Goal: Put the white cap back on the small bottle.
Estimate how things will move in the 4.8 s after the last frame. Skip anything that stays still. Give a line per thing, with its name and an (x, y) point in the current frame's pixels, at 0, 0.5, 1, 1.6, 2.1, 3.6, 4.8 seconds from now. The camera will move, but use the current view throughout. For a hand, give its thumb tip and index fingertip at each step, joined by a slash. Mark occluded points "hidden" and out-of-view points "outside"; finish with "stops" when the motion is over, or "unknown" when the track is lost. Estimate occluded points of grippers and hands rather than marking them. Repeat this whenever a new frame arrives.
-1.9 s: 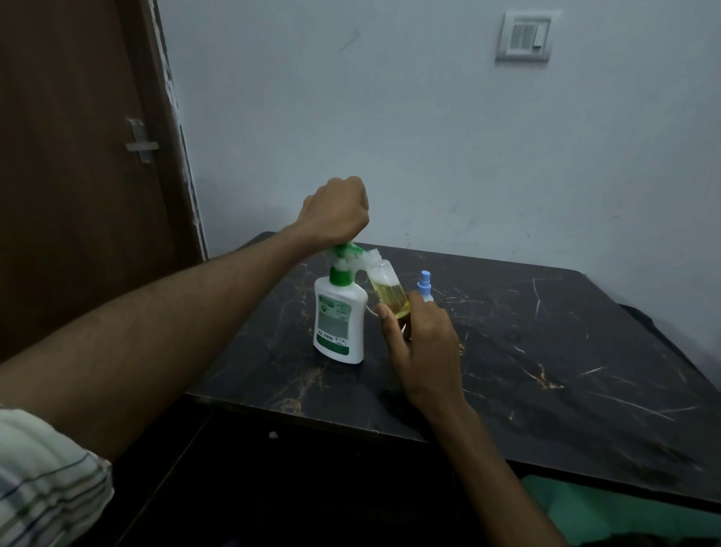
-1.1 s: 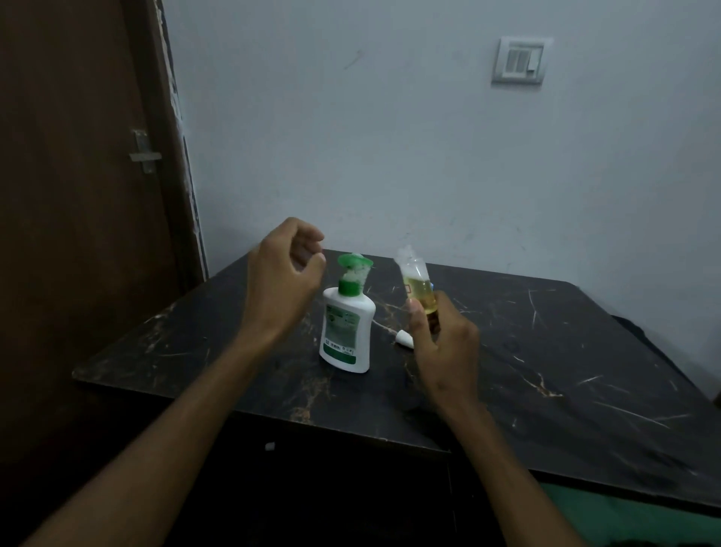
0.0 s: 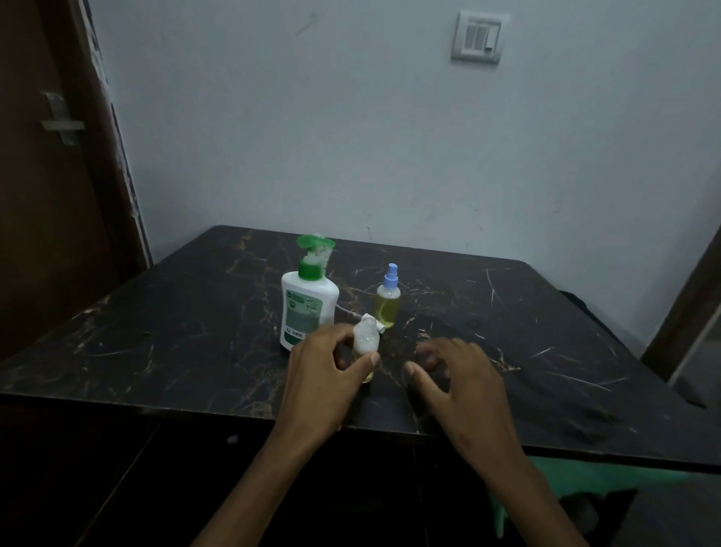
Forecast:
white spray cap with tube: (379, 326) (370, 318) (400, 330) (453, 351) (424, 303) (354, 322) (357, 324)
left hand: (377, 353)/(370, 335) (371, 360)/(368, 322) (371, 360)/(367, 308) (372, 360)/(354, 298) (370, 358)/(350, 304) (374, 359)/(367, 341) (374, 355)/(371, 329)
right hand: (408, 368)/(417, 356) (378, 323)/(380, 322) (372, 327)/(377, 331) (467, 375)/(473, 361) (448, 306)/(447, 291) (375, 311)/(372, 312) (382, 315)/(374, 323)

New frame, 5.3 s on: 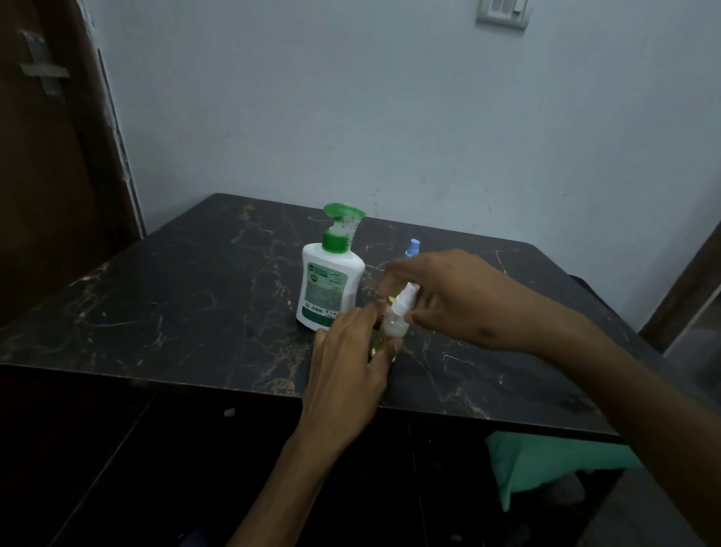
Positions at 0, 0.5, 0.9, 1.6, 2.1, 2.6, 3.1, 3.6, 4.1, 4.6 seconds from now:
small clear bottle with yellow liquid (white-cap bottle): (391, 333) (392, 332) (391, 332) (390, 333) (400, 315) (398, 285) (397, 279) (403, 283) stops
white spray cap with tube: (406, 299) (406, 291) (406, 293) (399, 296) (408, 288) (401, 261) (401, 255) (406, 258) stops
small spray bottle with blue cap: (412, 253) (412, 253) (412, 253) (412, 253) (412, 253) (432, 280) (436, 284) (439, 288) (432, 287) (427, 288)
left hand: (400, 334)/(394, 314) (397, 335)/(395, 308) (399, 338)/(398, 310) (396, 340)/(399, 317) (406, 325)/(403, 306) (400, 295)/(390, 276) (399, 287)/(389, 272) (406, 290)/(399, 277) (405, 290)/(395, 270) (404, 289)/(394, 274)
right hand: (411, 309)/(392, 301) (376, 299)/(412, 299) (381, 302)/(414, 303) (390, 305)/(406, 307) (434, 303)/(439, 303) (411, 298)/(416, 268) (412, 297)/(419, 277) (420, 306)/(425, 281) stops

